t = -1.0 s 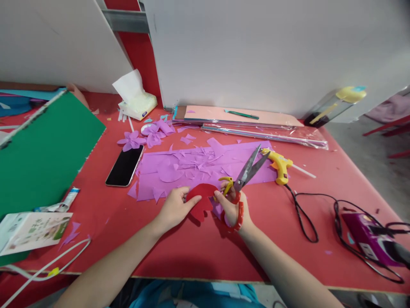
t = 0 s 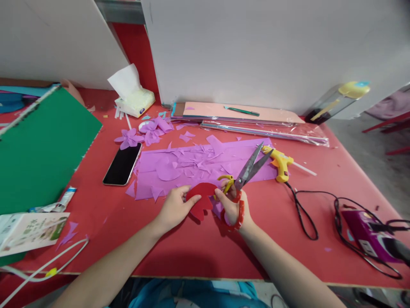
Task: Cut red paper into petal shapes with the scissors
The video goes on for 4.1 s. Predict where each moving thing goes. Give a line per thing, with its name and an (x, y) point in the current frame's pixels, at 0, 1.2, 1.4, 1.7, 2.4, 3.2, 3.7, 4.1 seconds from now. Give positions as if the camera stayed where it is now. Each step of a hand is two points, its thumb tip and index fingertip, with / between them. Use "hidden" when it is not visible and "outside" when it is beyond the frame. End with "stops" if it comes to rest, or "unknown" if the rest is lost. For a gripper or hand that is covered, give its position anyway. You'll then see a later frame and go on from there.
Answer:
scissors with red and yellow handles: (240, 184) (239, 185) (239, 185) (236, 187) (239, 184) (220, 173) (205, 164) (204, 164)
red petal-shaped paper with purple backing: (203, 199) (203, 201) (203, 201) (201, 203) (196, 201) (199, 158) (191, 151) (190, 151)
left hand: (201, 194)/(193, 202) (203, 197)/(194, 203) (204, 197)/(197, 202) (204, 196)/(200, 202) (199, 190)/(199, 188) (203, 145)/(200, 145) (194, 138)/(193, 141) (192, 138)/(190, 140)

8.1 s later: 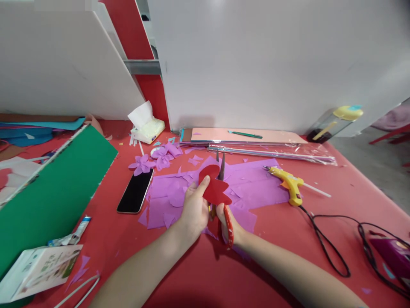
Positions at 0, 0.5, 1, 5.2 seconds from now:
red petal-shaped paper with purple backing: (214, 186) (214, 185) (213, 185) (206, 179)
left hand: (211, 176)/(209, 183) (213, 177)/(212, 183) (212, 176)/(209, 186) (203, 169)/(202, 173)

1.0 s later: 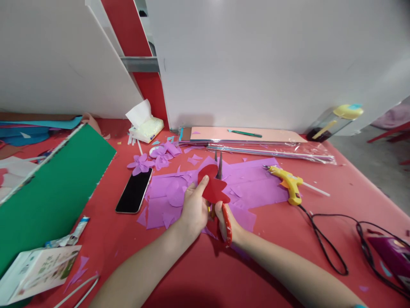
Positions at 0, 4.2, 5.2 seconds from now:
scissors with red and yellow handles: (220, 198) (218, 197) (239, 211)
red petal-shaped paper with purple backing: (213, 185) (205, 179) (215, 199)
left hand: (211, 176)/(209, 186) (202, 169)/(202, 172) (217, 187)/(216, 186)
right hand: (212, 199)/(214, 212) (213, 194)/(211, 209) (249, 236)/(222, 217)

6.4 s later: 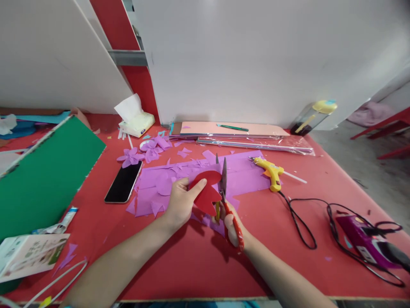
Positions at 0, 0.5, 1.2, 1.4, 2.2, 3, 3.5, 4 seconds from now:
red petal-shaped paper with purple backing: (206, 191) (205, 191) (204, 187) (203, 187) (202, 187) (196, 186) stops
left hand: (206, 180)/(205, 183) (206, 178)/(204, 182) (203, 176)/(202, 181) (203, 176)/(202, 180) (203, 176)/(201, 178) (199, 174)/(192, 182) (197, 173)/(189, 182) (197, 173)/(194, 178)
right hand: (226, 215)/(208, 205) (226, 216)/(207, 206) (227, 214)/(210, 209) (220, 208)/(209, 208) (227, 213)/(210, 210) (224, 214)/(210, 214) stops

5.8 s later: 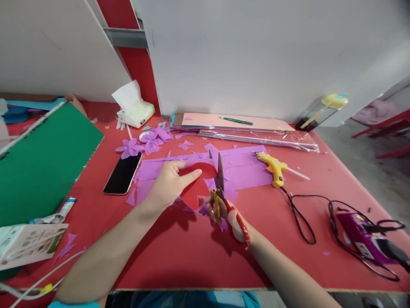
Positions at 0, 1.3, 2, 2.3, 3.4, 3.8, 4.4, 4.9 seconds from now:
scissors with red and yellow handles: (221, 193) (221, 192) (219, 193) (218, 192) (233, 189) (227, 188) (218, 194) (216, 195)
red petal-shaped paper with purple backing: (197, 183) (195, 183) (192, 183) (189, 183) (197, 204) (193, 195) (186, 187) (187, 185)
left hand: (202, 171)/(202, 173) (201, 170)/(200, 173) (200, 170)/(199, 171) (198, 170)/(198, 169) (207, 194)/(198, 200) (204, 185)/(203, 191) (198, 173)/(197, 178) (197, 170)/(197, 175)
right hand: (231, 211)/(206, 205) (235, 209)/(215, 216) (225, 207)/(221, 220) (218, 204)/(222, 217) (213, 200)/(220, 202) (218, 200)/(216, 203) (222, 214)/(207, 207) (229, 216)/(207, 209)

